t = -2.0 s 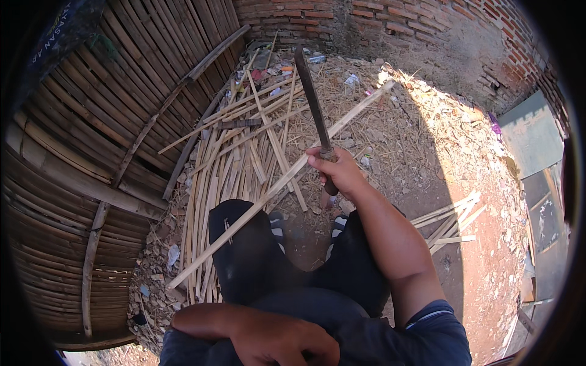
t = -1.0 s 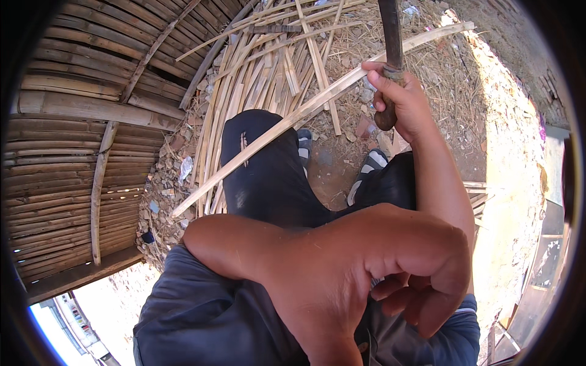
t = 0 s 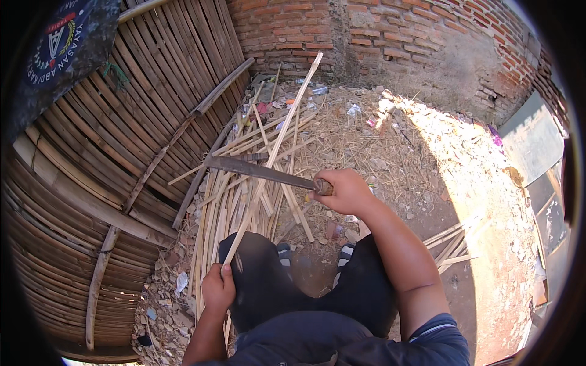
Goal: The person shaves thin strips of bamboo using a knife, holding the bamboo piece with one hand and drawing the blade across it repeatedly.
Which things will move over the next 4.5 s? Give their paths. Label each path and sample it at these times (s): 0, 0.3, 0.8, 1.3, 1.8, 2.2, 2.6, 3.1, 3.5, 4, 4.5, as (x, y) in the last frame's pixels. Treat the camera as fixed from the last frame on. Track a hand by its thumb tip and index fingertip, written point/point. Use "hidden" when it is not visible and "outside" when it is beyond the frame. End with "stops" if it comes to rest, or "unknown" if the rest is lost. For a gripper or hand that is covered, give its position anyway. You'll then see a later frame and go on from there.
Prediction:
machete with wooden handle: (275, 176) (303, 165) (310, 157) (306, 164) (287, 200) (273, 230) (271, 221) (276, 212) (275, 207) (278, 204) (275, 199)
long pale bamboo strip: (270, 162) (296, 194) (288, 187) (285, 182) (273, 183) (290, 191) (281, 180) stops
left hand: (229, 266)/(225, 273) (237, 272)/(230, 278) (237, 268)/(230, 277) (237, 268)/(230, 276) (234, 268)/(229, 276) (241, 266)/(235, 272) stops
right hand: (314, 199)/(316, 184) (340, 193)/(346, 183) (341, 187)/(347, 178) (341, 191)/(348, 180) (333, 206)/(331, 196) (321, 223)/(320, 211) (320, 222)/(319, 210) (323, 220)/(323, 207) (321, 218)/(322, 207) (324, 212)/(324, 201) (320, 209)/(322, 199)

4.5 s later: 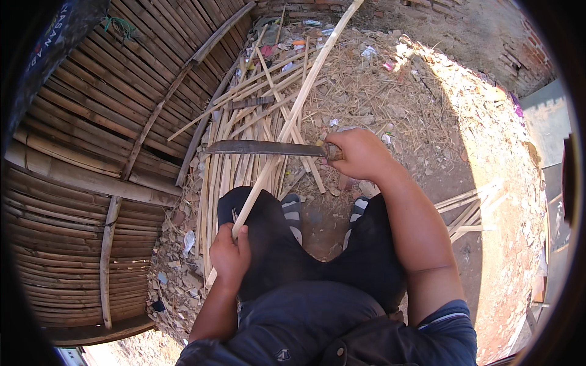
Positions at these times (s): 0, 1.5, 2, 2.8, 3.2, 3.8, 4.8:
machete with wooden handle: (277, 148) (268, 180) (272, 174) (305, 100) (293, 137) (292, 134) (310, 101)
long pale bamboo strip: (287, 128) (290, 127) (295, 123) (300, 123) (297, 124) (301, 126) (301, 121)
right hand: (331, 160)/(333, 148) (323, 176)/(322, 163) (325, 172)/(328, 158) (349, 138)/(355, 125) (350, 156)/(348, 144) (351, 155)/(348, 144) (357, 139)/(362, 128)

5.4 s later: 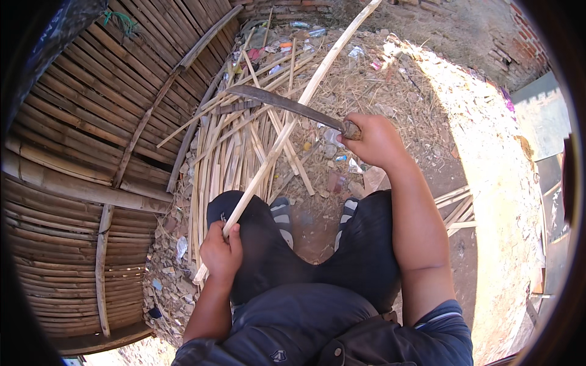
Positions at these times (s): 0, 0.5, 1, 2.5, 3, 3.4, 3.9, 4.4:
machete with wooden handle: (295, 106) (303, 99) (293, 106) (282, 131) (275, 153) (287, 119) (321, 81) (326, 76)
long pale bamboo strip: (290, 124) (293, 125) (289, 125) (299, 118) (300, 115) (300, 112) (304, 109) (303, 107)
left hand: (236, 224)/(226, 226) (235, 224)/(225, 227) (235, 225)/(225, 228) (236, 201)/(225, 203) unknown
right hand: (340, 139)/(349, 129) (346, 135)/(351, 123) (340, 140)/(346, 128) (333, 147)/(339, 134) (327, 158)/(332, 145) (338, 143)/(344, 130) (351, 123)/(357, 112) (355, 117)/(365, 104)

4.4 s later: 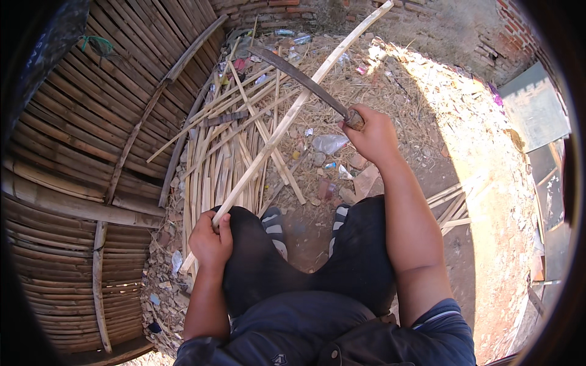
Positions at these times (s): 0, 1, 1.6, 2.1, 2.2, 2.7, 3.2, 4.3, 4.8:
machete with wooden handle: (311, 85) (264, 170) (263, 177) (275, 138) (265, 172) (281, 121) (321, 86) (270, 148) (266, 167)
long pale bamboo strip: (289, 117) (285, 129) (286, 132) (283, 129) (286, 131) (284, 128) (286, 129) (283, 127) (285, 137)
right hand: (342, 125)/(351, 111) (319, 174)/(318, 157) (321, 175)/(320, 161) (326, 158)/(327, 142) (319, 176)/(316, 159) (327, 152)/(333, 137) (345, 126)/(352, 117) (321, 162)/(326, 149) (320, 174)/(320, 157)

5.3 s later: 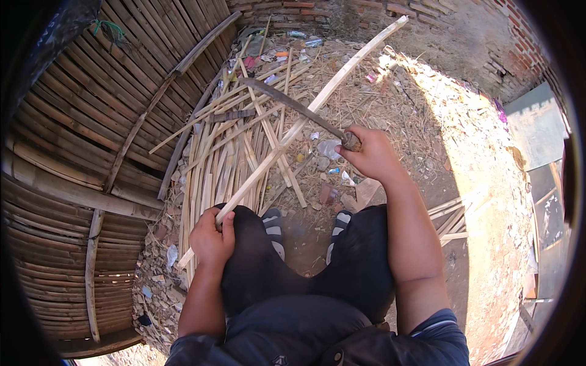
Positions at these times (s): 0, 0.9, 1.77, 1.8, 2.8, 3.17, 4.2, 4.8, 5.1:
machete with wooden handle: (302, 109) (268, 171) (325, 88) (320, 91) (272, 157) (290, 124) (334, 84) (312, 94) (266, 178)
long pale bamboo strip: (291, 135) (295, 126) (297, 125) (296, 124) (292, 118) (291, 113) (296, 124) stops
right hand: (339, 149)/(348, 139) (323, 178)/(326, 164) (344, 141)/(353, 132) (345, 140)/(354, 132) (324, 171)/(328, 157) (335, 157)/(339, 143) (351, 136)/(361, 127) (343, 141)/(352, 133) (324, 178)/(323, 163)

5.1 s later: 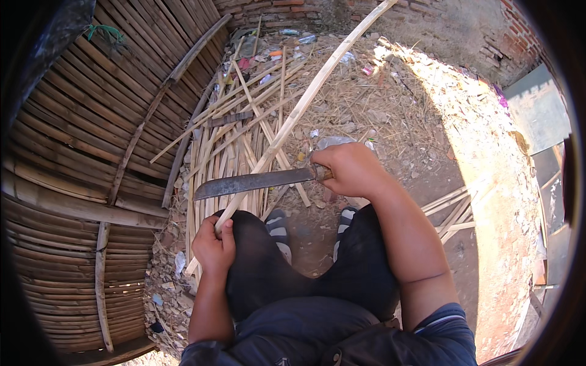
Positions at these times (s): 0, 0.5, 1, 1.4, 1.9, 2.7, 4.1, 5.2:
machete with wooden handle: (266, 180) (268, 168) (307, 96) (302, 100) (266, 170) (318, 86) (308, 92) (279, 118)
right hand: (324, 177)/(323, 162) (327, 173)/(325, 160) (337, 142)/(345, 130) (341, 140)/(349, 130) (323, 171)/(326, 159) (346, 136)/(354, 125) (338, 137)/(349, 127) (334, 146)/(341, 134)

